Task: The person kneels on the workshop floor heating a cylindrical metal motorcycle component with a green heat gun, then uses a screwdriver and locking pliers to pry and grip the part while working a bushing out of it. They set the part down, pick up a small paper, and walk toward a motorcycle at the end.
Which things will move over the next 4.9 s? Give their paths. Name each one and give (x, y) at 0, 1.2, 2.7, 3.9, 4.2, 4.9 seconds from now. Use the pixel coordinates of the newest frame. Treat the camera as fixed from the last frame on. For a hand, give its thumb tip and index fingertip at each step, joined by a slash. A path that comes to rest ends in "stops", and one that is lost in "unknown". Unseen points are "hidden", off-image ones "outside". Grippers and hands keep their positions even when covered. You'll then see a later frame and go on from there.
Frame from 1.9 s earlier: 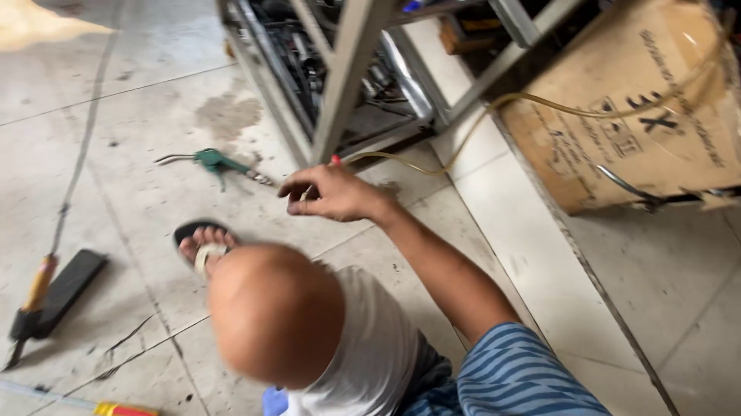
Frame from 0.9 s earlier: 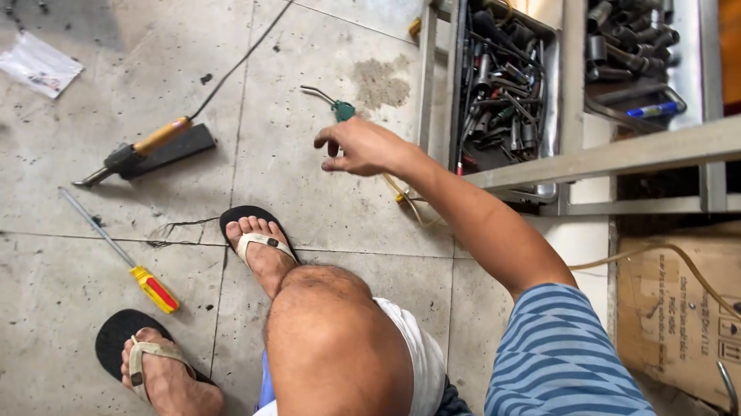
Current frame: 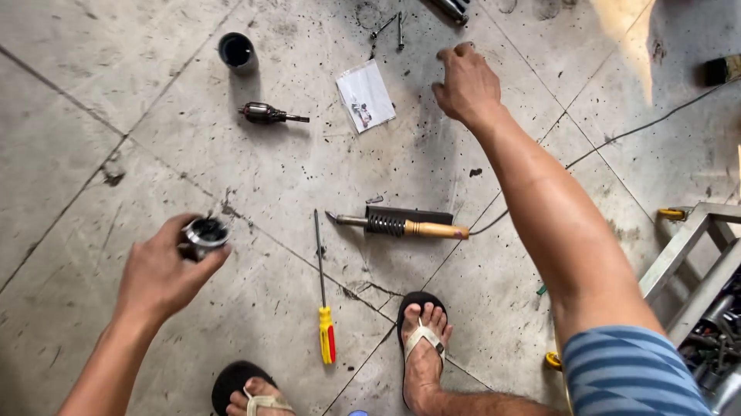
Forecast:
cylindrical metal motor housing: (205, 236) (189, 297) (212, 300) (250, 330) (213, 330) (226, 328)
steel locking pliers: (452, 9) (414, 201) (265, 284) (296, 322) (313, 328) (309, 339)
left hand: (222, 254)/(193, 218) (204, 323)/(178, 276) (230, 329)/(231, 281) (270, 366)/(263, 295) (241, 362)/(222, 299) (237, 368)/(235, 298)
right hand: (447, 89)/(447, 57) (417, 229)/(416, 226) (338, 283)/(324, 271) (308, 356)/(310, 359) (345, 357)/(338, 358) (367, 374)/(342, 341)

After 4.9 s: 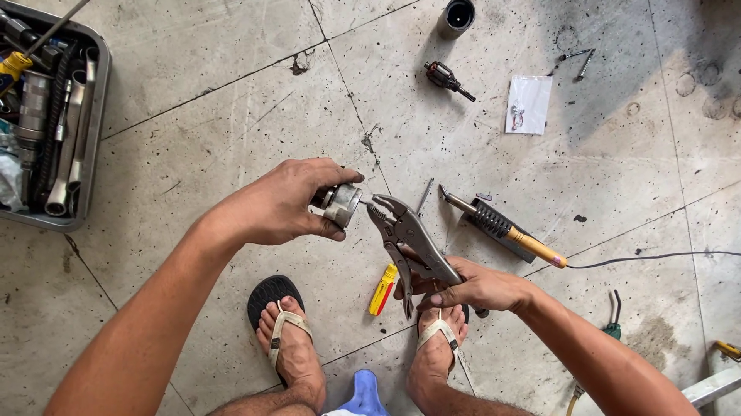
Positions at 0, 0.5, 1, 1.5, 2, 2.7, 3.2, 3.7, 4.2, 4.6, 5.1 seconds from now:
cylindrical metal motor housing: (339, 203) (343, 209) (347, 211) (348, 213) (342, 211) (307, 211) (302, 213) (291, 211) (295, 211) (298, 206) (303, 212)
steel locking pliers: (412, 245) (410, 248) (412, 249) (412, 252) (405, 247) (368, 233) (361, 227) (352, 229) (356, 227) (356, 221) (357, 209)
left hand: (336, 240)/(355, 182) (337, 244)/(356, 194) (342, 248)/(359, 196) (344, 250)/(359, 201) (337, 246)/(354, 194) (303, 243)/(314, 197) (301, 242)/(310, 203) (289, 227)/(296, 209) (293, 228)/(299, 210) (300, 225)/(303, 202) (316, 233)/(311, 210)
right hand: (435, 303)/(410, 271) (436, 296)/(433, 291) (433, 295)/(435, 293) (432, 299)/(433, 297) (422, 292)/(422, 292) (382, 261)/(373, 246) (378, 246)/(373, 233) (370, 253)/(378, 250) (377, 251)/(384, 247) (381, 244)/(385, 239) (393, 217)/(389, 206)

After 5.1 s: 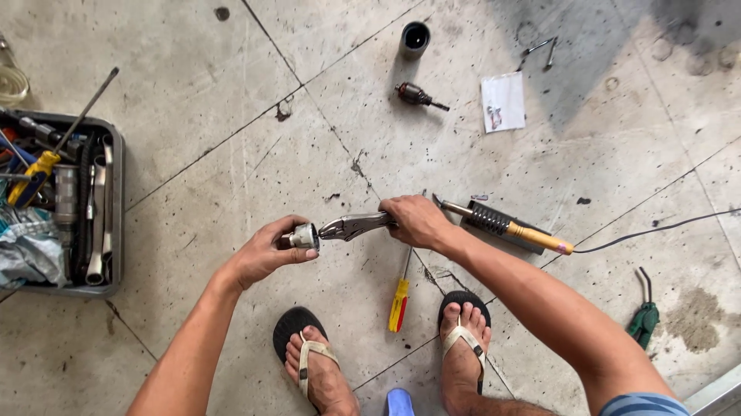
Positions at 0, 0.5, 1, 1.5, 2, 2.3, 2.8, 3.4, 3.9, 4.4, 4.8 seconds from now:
cylindrical metal motor housing: (302, 237) (299, 228) (301, 224) (306, 220) (306, 213) (308, 214) (307, 210) (309, 193) (317, 175) (337, 187) (333, 198)
steel locking pliers: (360, 224) (357, 229) (354, 237) (358, 234) (358, 228) (361, 232) (361, 228) (362, 217) (365, 201) (377, 211) (374, 222)
wooden-handled soldering iron: (505, 226) (505, 226) (505, 226) (505, 226) (504, 221) (503, 215) (531, 235) (530, 223) (579, 234) (522, 278) (505, 288)
black soldering iron stand with coil: (506, 229) (506, 229) (506, 229) (506, 229) (504, 222) (501, 217) (516, 228) (510, 217) (555, 224) (504, 268) (487, 276)
left hand: (315, 255)/(311, 233) (311, 244)/(307, 223) (296, 226)/(311, 211) (308, 229)/(315, 206) (308, 220)/(315, 200) (311, 223)/(320, 202) (306, 221)/(319, 199) (309, 203)/(320, 183) (316, 188)/(326, 166) (339, 201)/(341, 176) (335, 217)/(341, 185)
right hand: (396, 226)/(391, 216) (377, 247)/(373, 228) (375, 260)/(372, 243) (438, 246)/(431, 220) (524, 245)/(529, 230) (509, 229)/(521, 222) (536, 255)/(551, 257) (530, 237)/(552, 246) (581, 253)/(595, 252) (526, 288)/(517, 301) (506, 304)/(512, 308)

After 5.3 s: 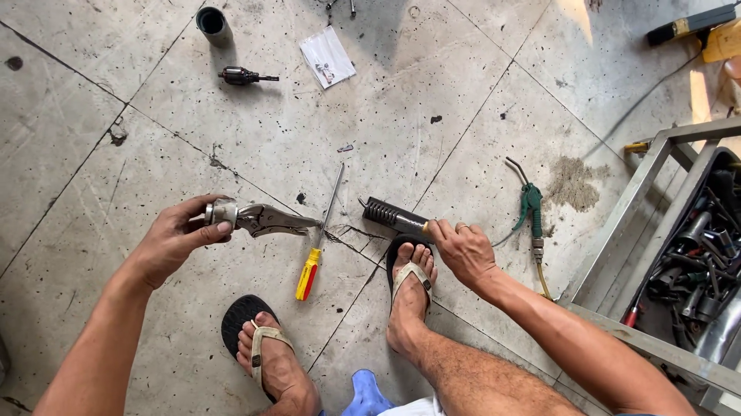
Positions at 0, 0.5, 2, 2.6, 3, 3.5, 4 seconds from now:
cylindrical metal motor housing: (221, 214) (218, 216) (210, 204) (266, 186) (267, 183) (293, 174) (358, 102)
steel locking pliers: (276, 221) (268, 222) (270, 212) (301, 193) (301, 161) (356, 161) (414, 115)
wooden-handled soldering iron: (415, 224) (460, 239) hidden (455, 154) (447, 121) (438, 115) (436, 132)
left hand: (227, 232)/(227, 200) (224, 232)/(224, 205) (212, 225)/(212, 189) (270, 211)/(265, 177) (276, 208)/(268, 176) (303, 202)/(285, 169) (376, 124)/(335, 98)
right hand: (435, 228)/(441, 220) (482, 245)/(482, 256) unknown

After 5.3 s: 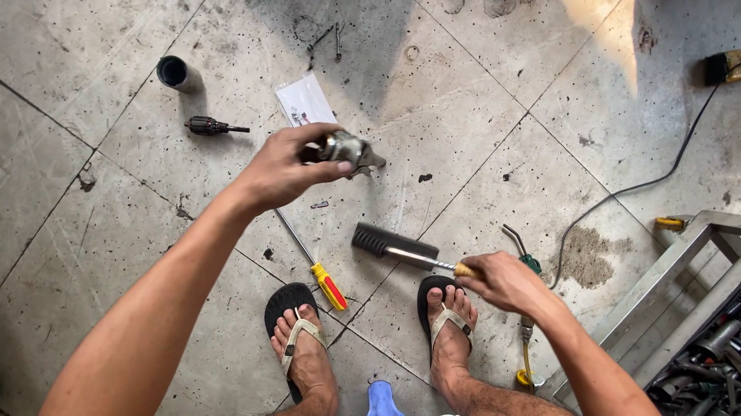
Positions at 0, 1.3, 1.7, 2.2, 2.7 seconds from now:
cylindrical metal motor housing: (340, 150) (297, 180) (284, 178) (297, 176) (297, 176)
steel locking pliers: (369, 159) (357, 169) (349, 172) (358, 169) (358, 169)
wooden-handled soldering iron: (437, 262) (473, 216) (475, 217) (492, 221) (492, 221)
black soldering iron stand with coil: (395, 247) (444, 199) (451, 198) stops
left hand: (349, 170)/(343, 136) (305, 194)/(301, 170) (293, 189)/(285, 167) (275, 177)/(272, 158) (158, 230)/(226, 201)
right hand: (459, 280)/(465, 276) (488, 249)/(497, 222) (487, 253)/(496, 220) (509, 236)/(518, 199) (484, 251)/(492, 216)

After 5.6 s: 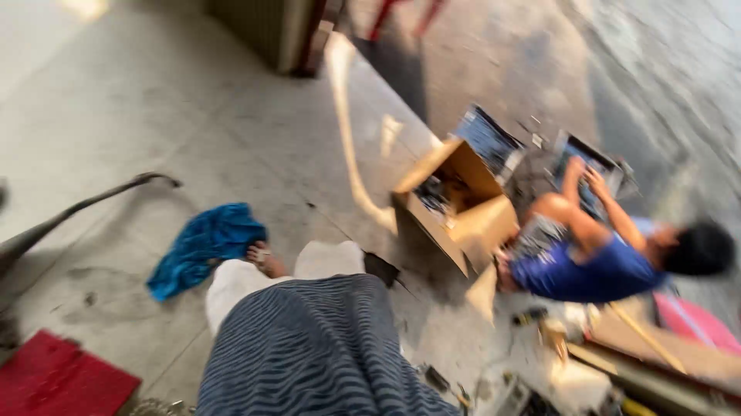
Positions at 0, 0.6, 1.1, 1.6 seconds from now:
left hand: (311, 196)/(296, 182) (180, 215)/(156, 208) (204, 120)/(187, 114) (176, 62)/(157, 48)

